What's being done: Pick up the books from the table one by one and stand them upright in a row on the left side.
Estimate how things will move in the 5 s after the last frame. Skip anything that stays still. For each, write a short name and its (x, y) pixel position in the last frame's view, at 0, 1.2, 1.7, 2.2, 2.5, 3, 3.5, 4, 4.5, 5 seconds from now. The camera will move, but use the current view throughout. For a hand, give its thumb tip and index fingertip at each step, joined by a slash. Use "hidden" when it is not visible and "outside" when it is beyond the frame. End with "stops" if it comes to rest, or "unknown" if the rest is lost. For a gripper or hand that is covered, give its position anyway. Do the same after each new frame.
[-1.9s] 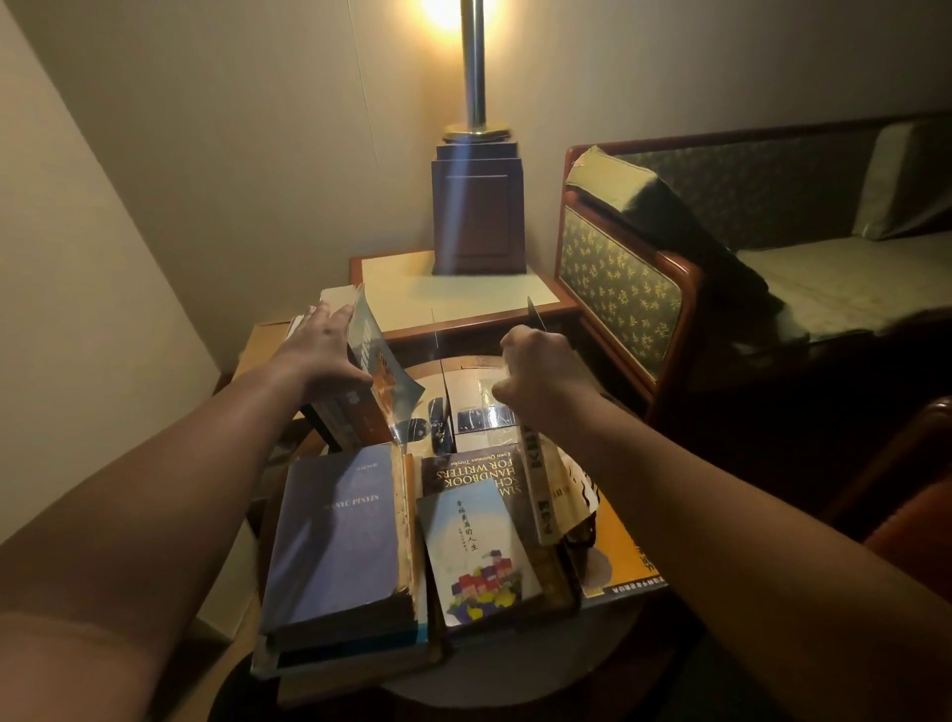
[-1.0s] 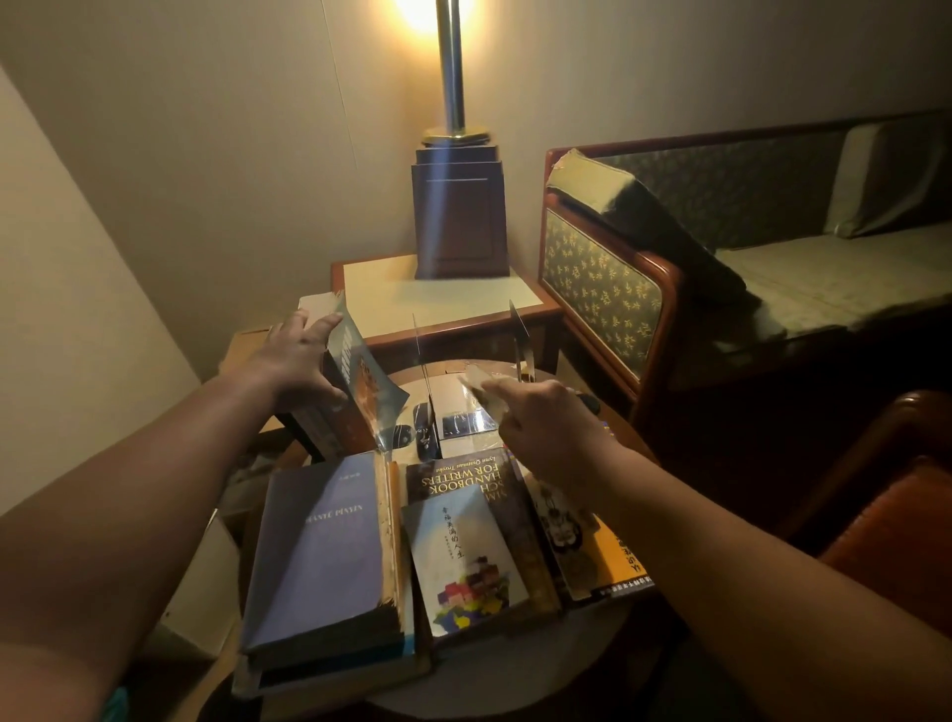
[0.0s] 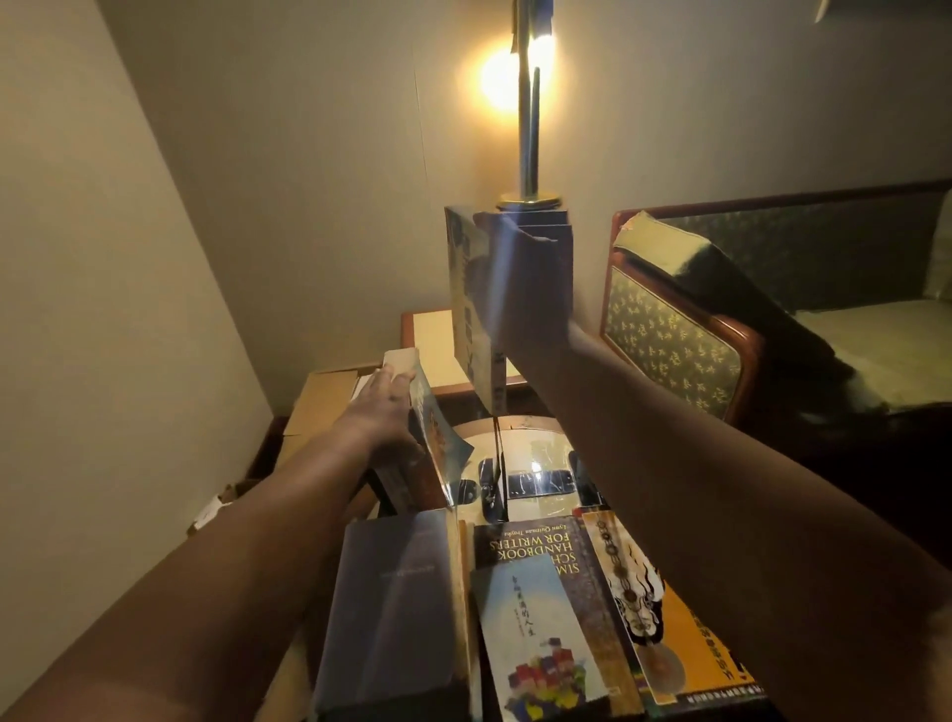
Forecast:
tan paperback with Chinese title: (474, 310) (430, 427) (439, 431) (432, 429) (430, 434) stops
small pale book with colorful houses: (537, 640) (537, 640) (537, 640) (537, 640) (537, 640) (537, 640) (537, 640) (552, 607) (553, 557) (526, 528)
left hand: (424, 451)/(409, 366) (416, 446)/(416, 367) (422, 446)/(425, 390) (438, 439)/(431, 375) (433, 435)/(427, 379) stops
right hand: (485, 255)/(480, 219) (435, 420)/(432, 408) (443, 431)/(442, 435) (436, 433)/(434, 436) (434, 434)/(431, 437) (461, 480)/(458, 493) (544, 568)/(542, 528) (544, 616)/(549, 534) (569, 506)/(565, 474) (543, 528)/(537, 462)

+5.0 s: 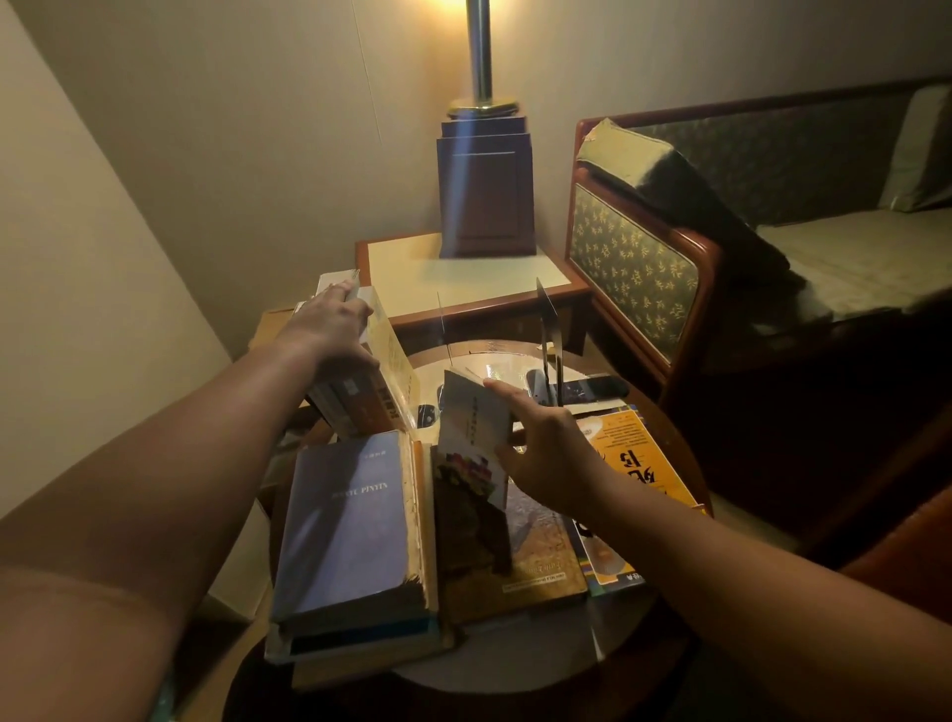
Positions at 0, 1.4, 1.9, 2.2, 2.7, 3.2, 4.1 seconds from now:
small pale book with colorful houses: (474, 441) (397, 383) stops
thick blue-purple dictionary: (348, 525) (348, 525) (348, 525) (348, 525) (348, 525) (348, 521) (494, 480)
right hand: (494, 441)/(486, 377) (385, 391)/(387, 356) (396, 378)/(392, 373) (394, 380)/(399, 372) (419, 398)/(409, 391) (366, 480)/(386, 427) (515, 452)/(520, 397)

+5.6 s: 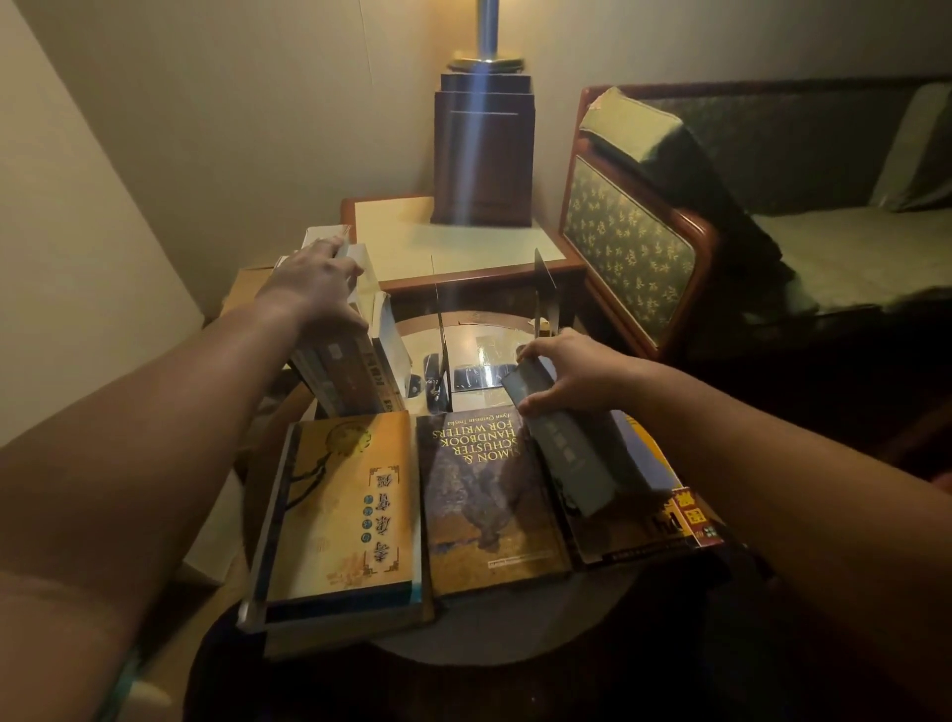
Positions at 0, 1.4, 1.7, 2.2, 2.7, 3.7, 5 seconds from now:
thick blue-purple dictionary: (585, 439) (588, 443) (604, 442) (579, 407) (441, 389) (409, 253) (402, 308)
left hand: (369, 323)/(359, 266) (367, 321)/(361, 266) (369, 321)/(361, 266) (370, 321)/(362, 265) (370, 319)/(362, 265) (365, 294)/(365, 267) (377, 310)/(372, 273)
right hand: (514, 408)/(517, 356) (514, 403)/(520, 370) (535, 400)/(527, 368) (520, 344)/(514, 339) (441, 356)/(458, 322) (407, 199)/(406, 160) (383, 275)/(389, 230)

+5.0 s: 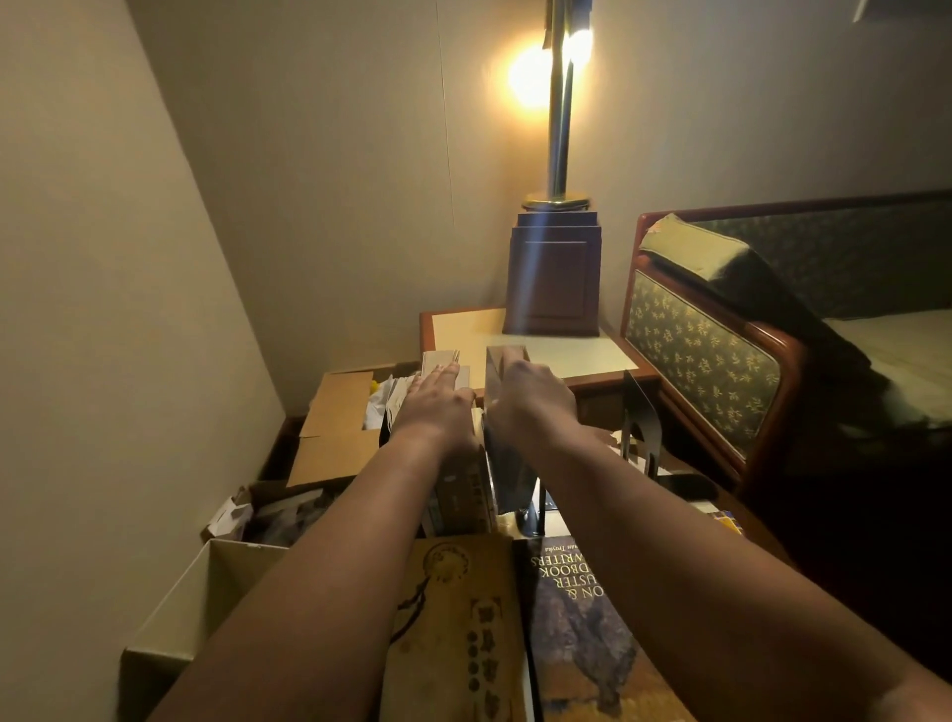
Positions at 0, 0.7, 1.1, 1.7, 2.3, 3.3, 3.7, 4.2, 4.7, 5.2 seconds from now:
thick blue-purple dictionary: (507, 432) (498, 454) (500, 453) (498, 457) (499, 443) (511, 451) (515, 464) stops
Simon & Schuster Handbook for Writers: (595, 633) (595, 633) (595, 633) (595, 633) (595, 633) (595, 633) (595, 633) (595, 633) (612, 658) (690, 537)
left hand: (482, 433)/(475, 396) (488, 442)/(473, 393) (485, 442)/(472, 391) (482, 443)/(472, 389) (479, 440)/(471, 386) (501, 440)/(501, 409) (506, 443)/(503, 404) (505, 446)/(499, 409) (510, 446)/(502, 410) (512, 446)/(507, 411)
right hand: (492, 402)/(497, 360) (483, 428)/(497, 413) (491, 471)/(516, 417) (482, 502)/(503, 482) (491, 463)/(488, 464) (521, 521)/(513, 498) (578, 565)/(583, 509) (605, 602)/(608, 534) (626, 581)/(623, 526) (718, 476)/(732, 438)

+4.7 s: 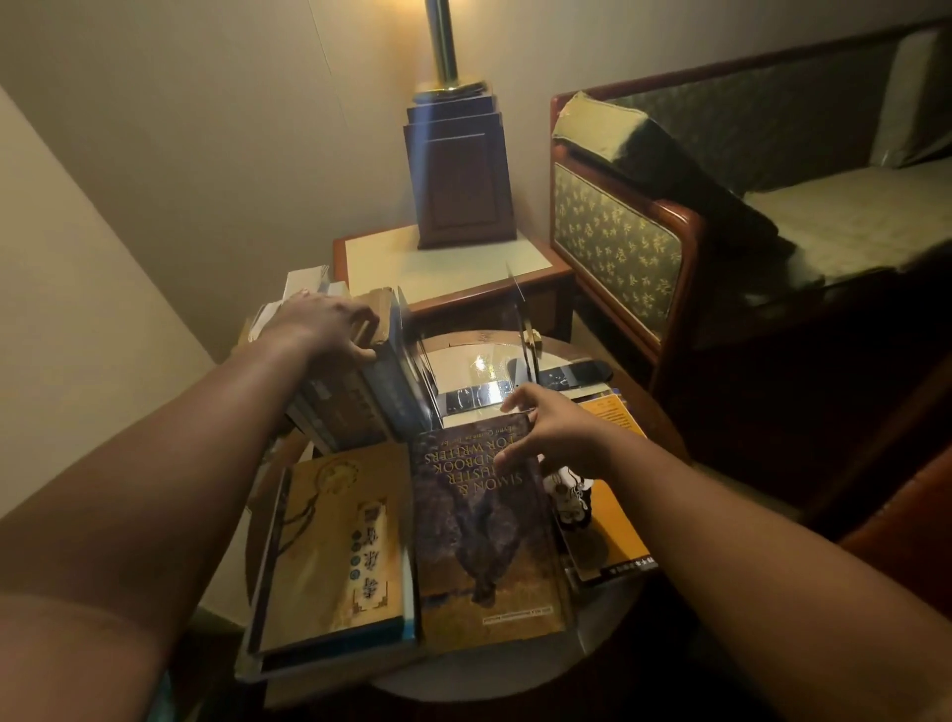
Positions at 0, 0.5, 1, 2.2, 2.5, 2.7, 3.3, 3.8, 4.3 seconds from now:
Simon & Schuster Handbook for Writers: (486, 529) (526, 409) (508, 381) (444, 335) (439, 344) (428, 347) (432, 351) stops
left hand: (380, 355)/(374, 321) (381, 354)/(378, 321) (380, 351)/(375, 323) (380, 350)/(375, 320) (379, 348)/(375, 318) (379, 347)/(375, 319) (431, 302)/(412, 259) (451, 348)/(423, 273) (457, 350)/(426, 274)
right hand: (497, 462)/(500, 413) (554, 347)/(569, 308) (507, 358)/(527, 321) (432, 312)/(448, 262) (418, 307)/(441, 275) (400, 310)/(413, 287) (429, 344)/(436, 330) (504, 411)/(501, 410) (567, 427)/(582, 402)

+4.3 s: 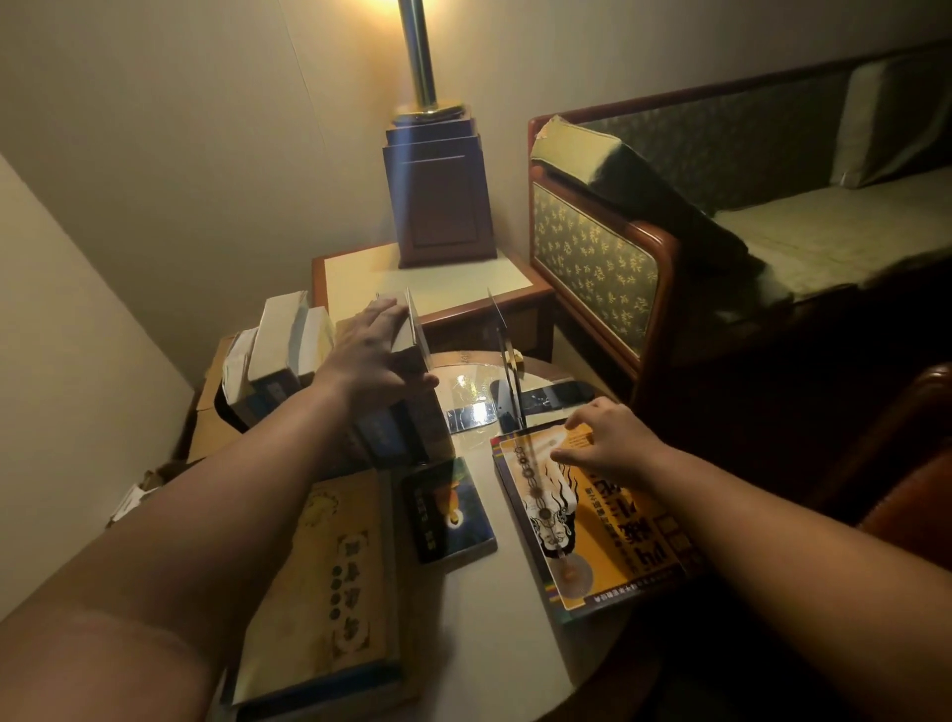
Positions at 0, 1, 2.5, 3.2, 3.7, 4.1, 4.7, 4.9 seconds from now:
orange book with Chinese title: (592, 514) (585, 523) (605, 373) (589, 368) (508, 224) (459, 220) (455, 343) (446, 364)
left hand: (437, 377)/(405, 300) (439, 377)/(404, 300) (439, 379)/(401, 304) (440, 378)/(401, 301) (433, 377)/(400, 300) (430, 377)/(398, 299) (414, 382)/(399, 300) (412, 382)/(398, 300)
right hand: (549, 452)/(564, 425) (560, 485)/(593, 410) (623, 340)/(619, 298) (603, 308)/(577, 260) (512, 133)/(512, 58) (437, 116)/(441, 62) (456, 283)/(443, 264) (437, 305)/(429, 298)

